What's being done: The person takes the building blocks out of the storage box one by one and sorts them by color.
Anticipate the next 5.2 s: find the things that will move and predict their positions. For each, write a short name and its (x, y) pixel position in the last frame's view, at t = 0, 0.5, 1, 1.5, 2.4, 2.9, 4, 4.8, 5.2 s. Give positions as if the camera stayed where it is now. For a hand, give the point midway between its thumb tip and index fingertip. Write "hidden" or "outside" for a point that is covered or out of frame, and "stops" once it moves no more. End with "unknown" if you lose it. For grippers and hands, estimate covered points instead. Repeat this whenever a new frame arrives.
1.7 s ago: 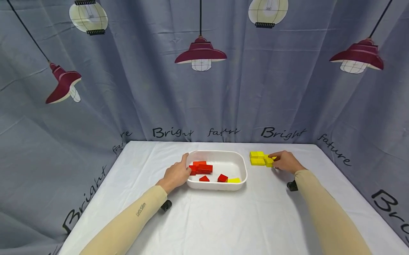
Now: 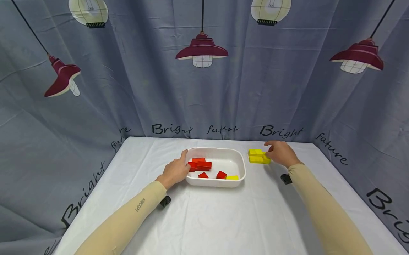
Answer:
long yellow block: (233, 178) (233, 178) (233, 178) (233, 178) (233, 178) (233, 178) (232, 177) (224, 176) (220, 173)
small red cube: (221, 175) (221, 175) (221, 175) (221, 175) (221, 175) (221, 175) (221, 175) (215, 171) (212, 169)
right hand: (271, 151) (263, 151) (252, 152) (240, 155) (229, 163) (229, 174) (230, 175) (227, 172) (225, 170)

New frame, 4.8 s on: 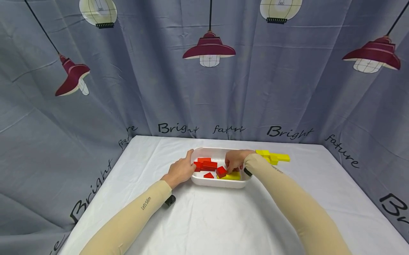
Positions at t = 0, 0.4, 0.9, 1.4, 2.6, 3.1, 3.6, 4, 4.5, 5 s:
long yellow block: (230, 177) (226, 174) (224, 173) (225, 173) (225, 168) (230, 163) (246, 155) (262, 153) (281, 156) (294, 160)
small red cube: (221, 171) (218, 170) (216, 170) (216, 170) (206, 170) stops
right hand: (233, 173) (231, 170) (233, 174) (234, 173) (237, 165) (243, 160) (258, 154) (274, 154) (292, 157) (306, 163)

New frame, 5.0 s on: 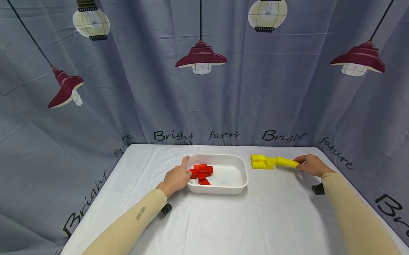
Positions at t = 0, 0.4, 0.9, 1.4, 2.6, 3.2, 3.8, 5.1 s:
right hand: (301, 165) (302, 169) (298, 167) (295, 167) (279, 150) (248, 151) (227, 158) (214, 169)

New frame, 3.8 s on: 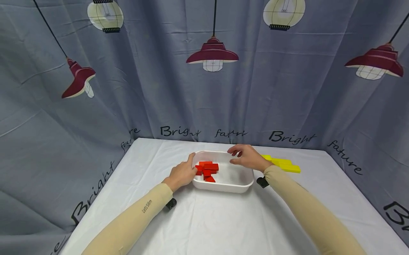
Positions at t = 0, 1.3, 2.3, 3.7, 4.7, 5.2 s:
red rectangular block: (211, 166) (211, 167) (213, 165) (238, 162) (265, 175) (267, 185)
right hand: (234, 157) (220, 167) (222, 167) (248, 166) (276, 178) (277, 188)

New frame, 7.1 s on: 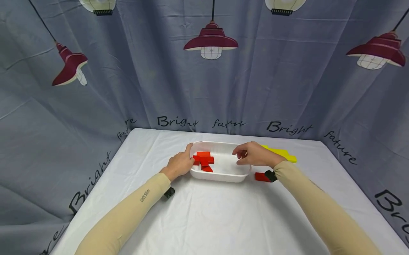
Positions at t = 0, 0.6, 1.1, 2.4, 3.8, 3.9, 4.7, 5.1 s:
red rectangular block: (208, 160) (208, 160) (208, 160) (208, 160) (218, 153) (221, 153) (241, 155) (255, 159)
right hand: (240, 161) (225, 151) (222, 150) (217, 161) (228, 154) (231, 154) (252, 155) (266, 159)

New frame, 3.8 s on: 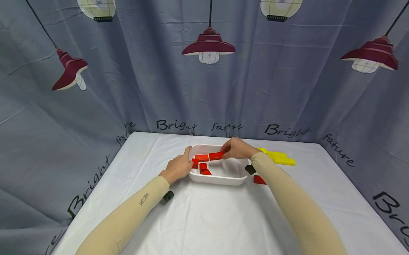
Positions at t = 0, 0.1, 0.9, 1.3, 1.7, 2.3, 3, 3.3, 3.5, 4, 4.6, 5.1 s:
red rectangular block: (217, 156) (219, 155) (239, 157) (253, 161) (264, 165) (275, 172) (280, 178) stops
right hand: (226, 157) (229, 156) (250, 158) (264, 161) (275, 165) (285, 173) (291, 180) (290, 181) (288, 181) (288, 182) (282, 170) (268, 163)

